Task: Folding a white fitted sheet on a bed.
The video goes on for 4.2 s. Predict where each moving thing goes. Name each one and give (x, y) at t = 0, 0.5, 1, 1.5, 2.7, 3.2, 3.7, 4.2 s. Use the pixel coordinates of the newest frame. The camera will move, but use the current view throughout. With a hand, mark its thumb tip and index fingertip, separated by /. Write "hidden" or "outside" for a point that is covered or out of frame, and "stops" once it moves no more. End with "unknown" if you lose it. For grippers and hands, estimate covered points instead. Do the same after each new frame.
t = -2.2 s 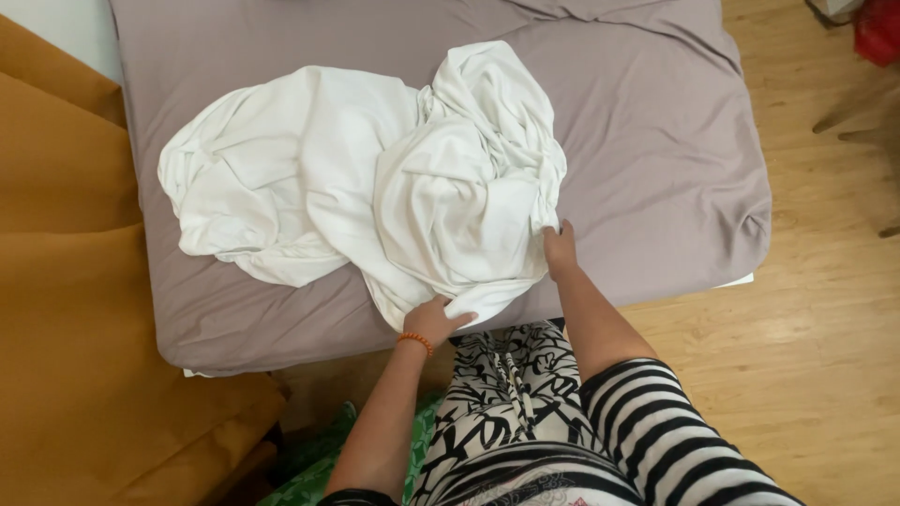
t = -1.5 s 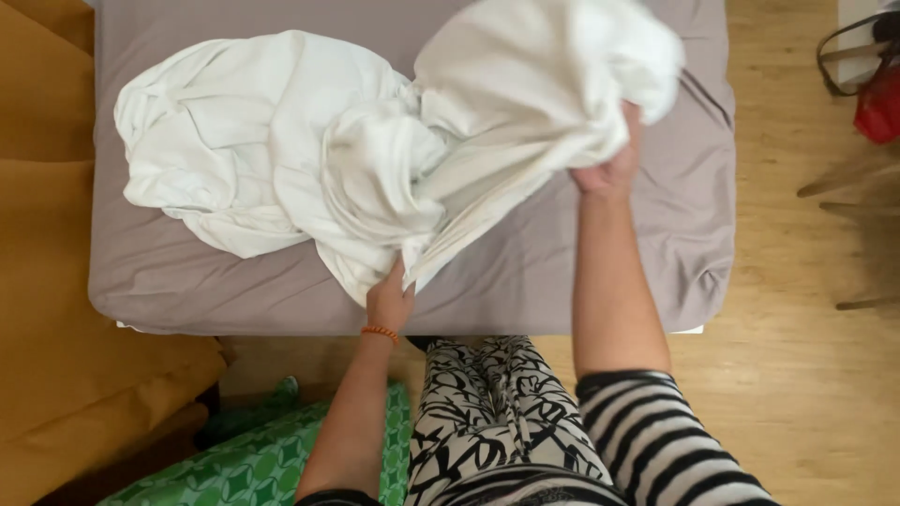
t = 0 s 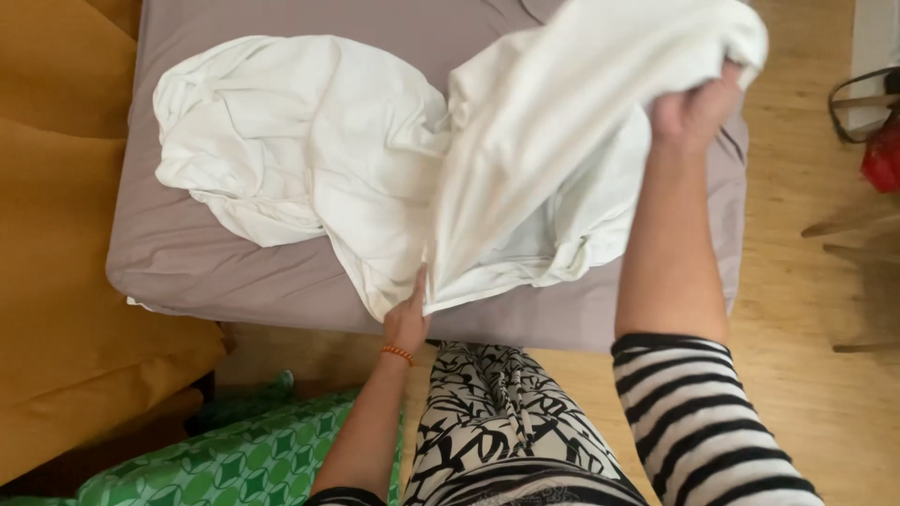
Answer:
white fitted sheet: (422, 155) (440, 180) (443, 184) (435, 184) (476, 218) (470, 210) (453, 209) (460, 228)
left hand: (429, 311)/(425, 267) (453, 317)/(453, 289) (448, 305)/(451, 278) (412, 301)/(422, 277) (659, 286)/(672, 276) (599, 249)/(594, 232) (562, 280)/(564, 266) (601, 293)/(586, 298)
right hand: (721, 46)/(696, 17) (580, 282)/(575, 278) (554, 253)/(542, 246) (720, 224)/(701, 198) (627, 309)/(610, 307) (620, 321)/(606, 325) (719, 264)/(704, 248) (668, 319)/(652, 300)

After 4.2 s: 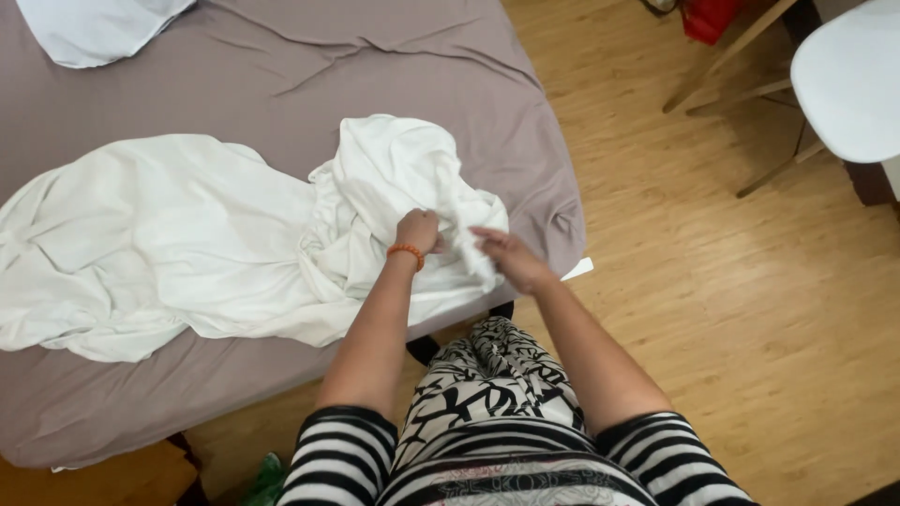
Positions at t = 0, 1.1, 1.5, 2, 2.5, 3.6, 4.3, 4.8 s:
white fitted sheet: (267, 246) (265, 255) (273, 240) (279, 229) (274, 222) (298, 237) (302, 221) (303, 207)
left hand: (446, 244)/(444, 253) (468, 209)/(463, 197) (350, 215)/(351, 203) (376, 188)/(384, 203) (300, 166)/(284, 137) (453, 246)/(431, 230) (451, 250)/(434, 232) (406, 199)/(388, 200)
right hand: (481, 241)/(471, 230) (497, 94)/(488, 90) (543, 175)/(533, 164) (498, 170)/(492, 188) (560, 88)/(555, 80) (551, 129)/(555, 113) (525, 158)/(521, 130) (556, 11)/(543, 11)

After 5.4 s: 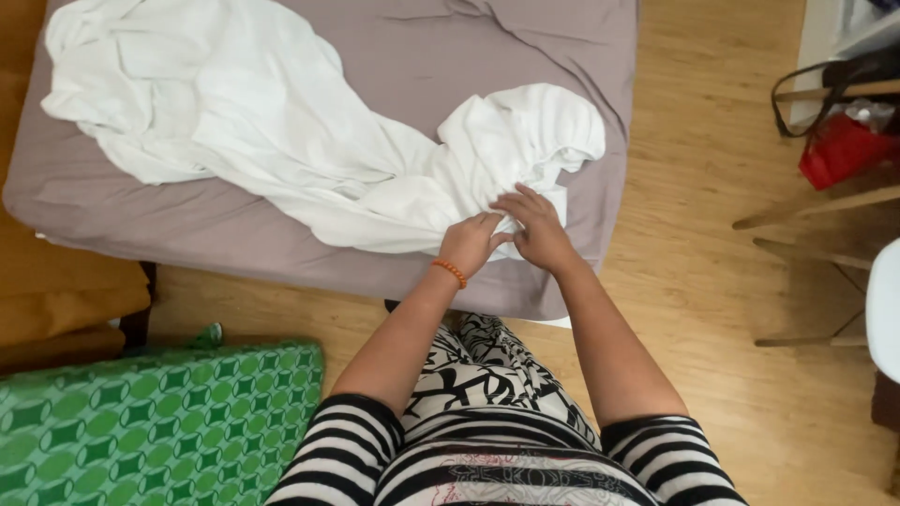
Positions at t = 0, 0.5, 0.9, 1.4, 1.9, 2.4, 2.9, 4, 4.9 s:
white fitted sheet: (330, 148) (299, 152) (282, 132) (292, 132) (298, 107) (335, 154) outside (360, 110) (356, 100)
left hand: (509, 235)/(498, 221) (457, 232)/(452, 214) (367, 223)/(362, 208) (337, 240)/(338, 228) (240, 132)/(236, 117) (327, 255)/(329, 245) (149, 74)/(129, 34) (502, 201)/(516, 173) (481, 210)/(484, 185)
right hand: (523, 233)/(503, 198) (525, 212)/(511, 202) (542, 204)/(536, 183) (539, 239)/(537, 217) (585, 176)/(611, 140) (512, 271)/(515, 263) outside (517, 208)/(537, 176) (542, 155)/(520, 147)

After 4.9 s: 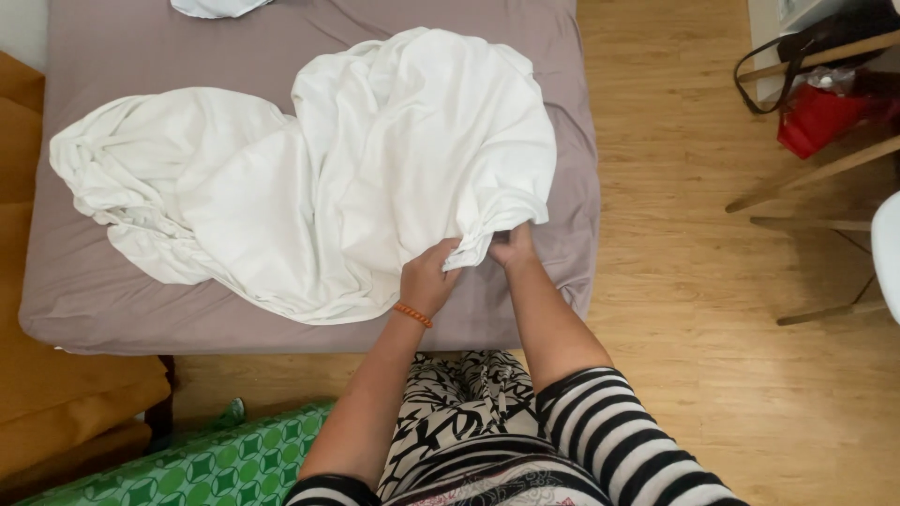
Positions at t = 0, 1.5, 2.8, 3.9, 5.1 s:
white fitted sheet: (323, 183) (335, 192) (342, 98) (351, 179) (312, 200)
left hand: (459, 263)/(457, 239) (421, 263)/(420, 237) (302, 177)/(274, 164) (448, 258)/(439, 237) (440, 306)/(440, 287)
right hand: (511, 194)/(489, 190) (586, 173)/(588, 169) (685, 23)/outside (672, 175)/(682, 160) (553, 217)/(541, 201)

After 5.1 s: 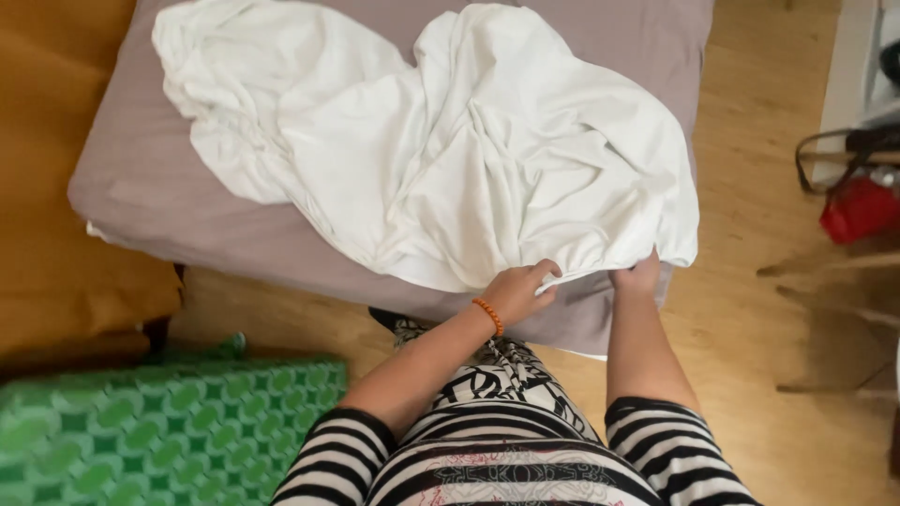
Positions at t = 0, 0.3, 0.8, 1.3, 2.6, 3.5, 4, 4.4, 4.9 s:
white fitted sheet: (429, 155) (423, 134) (415, 129) (436, 148) (455, 147) (454, 149) (438, 147) (429, 149) (370, 106)
left hand: (554, 290)/(556, 272) (500, 261)/(500, 247) (486, 247)/(487, 236) (530, 282)/(524, 279) (518, 243)/(523, 221) (547, 270)/(537, 266) (557, 307)/(543, 294) (508, 275)/(511, 258) (385, 211)/(384, 191)
right hand: (651, 235)/(640, 217) (631, 215)/(654, 213) (632, 213)/(630, 205) (637, 249)/(652, 233) (723, 269)/(700, 258) (586, 277)/(585, 278) (587, 250)/(591, 259) (655, 200)/(687, 210) (450, 13)/outside

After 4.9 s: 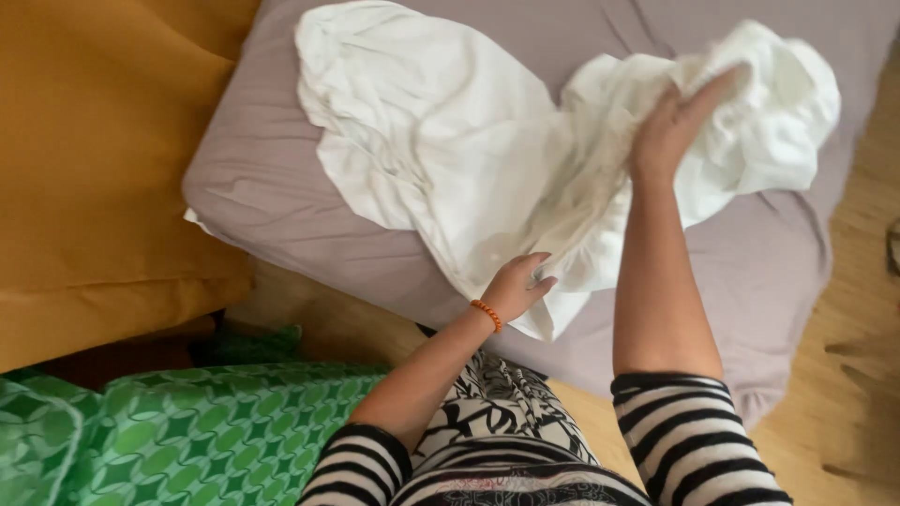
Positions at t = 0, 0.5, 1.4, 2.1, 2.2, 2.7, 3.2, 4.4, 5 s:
white fitted sheet: (555, 169) (477, 117) (476, 123) (496, 150) (494, 148) (589, 198) (586, 215) (575, 210) (578, 211)
left hand: (553, 282)/(548, 257) (370, 226)/(369, 212) (388, 174)/(386, 164) (402, 179)/(399, 180) (395, 170)/(383, 164) (586, 131)/(585, 113) (587, 292)/(573, 285) (586, 291)/(575, 283) (596, 286)/(585, 284)
right hand: (676, 90)/(736, 69) (386, 152)/(388, 111) (415, 221)/(422, 206) (475, 275)/(483, 256) (478, 276)/(487, 257) (699, 226)/(721, 191) (637, 327)/(630, 316) (601, 309)/(601, 296) (592, 313)/(608, 304)

